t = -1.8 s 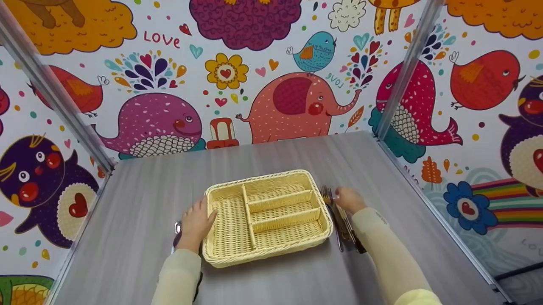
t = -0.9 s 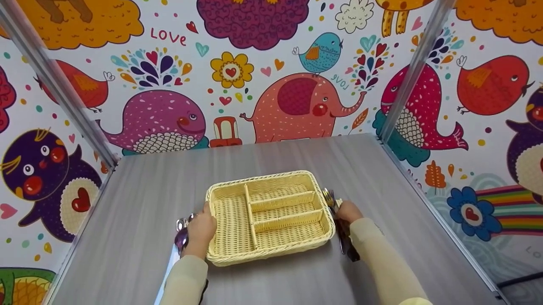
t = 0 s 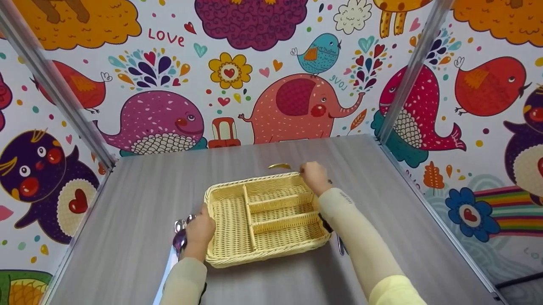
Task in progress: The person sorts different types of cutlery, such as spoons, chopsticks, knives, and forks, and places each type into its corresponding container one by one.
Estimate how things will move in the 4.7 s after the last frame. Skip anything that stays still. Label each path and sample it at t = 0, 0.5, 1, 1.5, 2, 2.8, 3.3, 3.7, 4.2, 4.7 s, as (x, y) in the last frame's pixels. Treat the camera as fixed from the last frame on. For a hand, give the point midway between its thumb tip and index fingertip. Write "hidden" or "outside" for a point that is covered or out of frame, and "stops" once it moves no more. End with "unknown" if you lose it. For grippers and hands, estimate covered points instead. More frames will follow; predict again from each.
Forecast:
gold fork: (299, 171) (284, 186) (280, 192) (277, 195) (273, 196) stops
purple fork: (335, 218) (335, 218) (335, 218) (335, 218) (335, 218) (335, 218) (336, 217) (335, 216) (334, 183) (288, 172)
right hand: (302, 178) (286, 187) (281, 195) (271, 200) (273, 180) (332, 204) (334, 222) (335, 218) (330, 189) (289, 178)

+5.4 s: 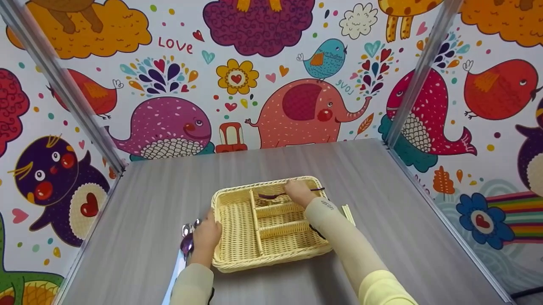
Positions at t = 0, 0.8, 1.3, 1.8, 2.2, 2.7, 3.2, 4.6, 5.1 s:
dark silver fork: (341, 229) (341, 229) (341, 229) (341, 229) (341, 229) (341, 229) (341, 229) (338, 217) (329, 190)
right hand: (289, 195) (284, 196) (284, 196) (283, 199) (281, 205) (293, 189) (336, 200) (337, 214) (322, 191)

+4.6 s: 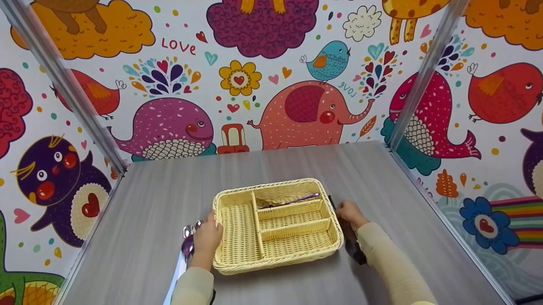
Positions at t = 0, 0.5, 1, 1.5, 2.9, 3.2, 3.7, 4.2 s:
dark silver fork: (341, 220) (332, 193) (296, 192) (289, 194) (288, 199) (287, 200) stops
right hand: (339, 217) (325, 193) (282, 195) (276, 198) (279, 209) unknown

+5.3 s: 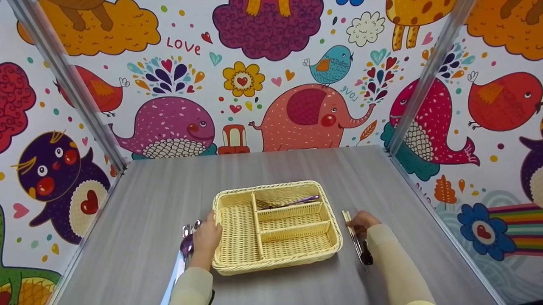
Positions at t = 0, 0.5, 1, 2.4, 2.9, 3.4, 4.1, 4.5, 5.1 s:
cream-handled metal chopstick: (356, 237) (358, 237) hidden (293, 225) stops

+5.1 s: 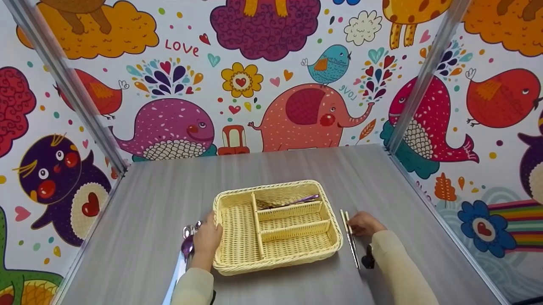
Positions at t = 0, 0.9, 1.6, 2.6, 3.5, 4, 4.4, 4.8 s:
cream-handled metal chopstick: (353, 238) (351, 219) (310, 201) (295, 219) (293, 225) stops
right hand: (347, 228) (344, 207) (288, 189) (278, 222) (284, 214) (338, 199) (349, 232) (349, 234)

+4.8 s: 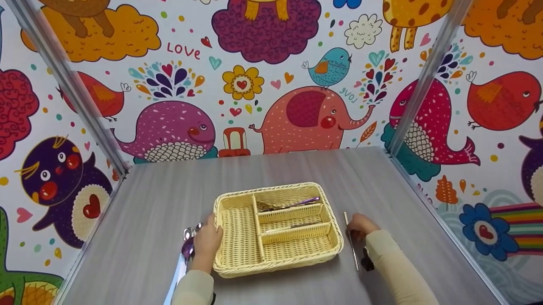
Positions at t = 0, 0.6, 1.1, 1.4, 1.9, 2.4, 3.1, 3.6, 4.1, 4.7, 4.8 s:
cream-handled metal chopstick: (351, 241) (352, 235) (350, 213) (337, 192) (302, 204) (297, 220) (295, 227) stops
right hand: (349, 237) (349, 233) (347, 212) (334, 191) (296, 205) (288, 221) (288, 230) (289, 226) (321, 198) (324, 209) (323, 210)

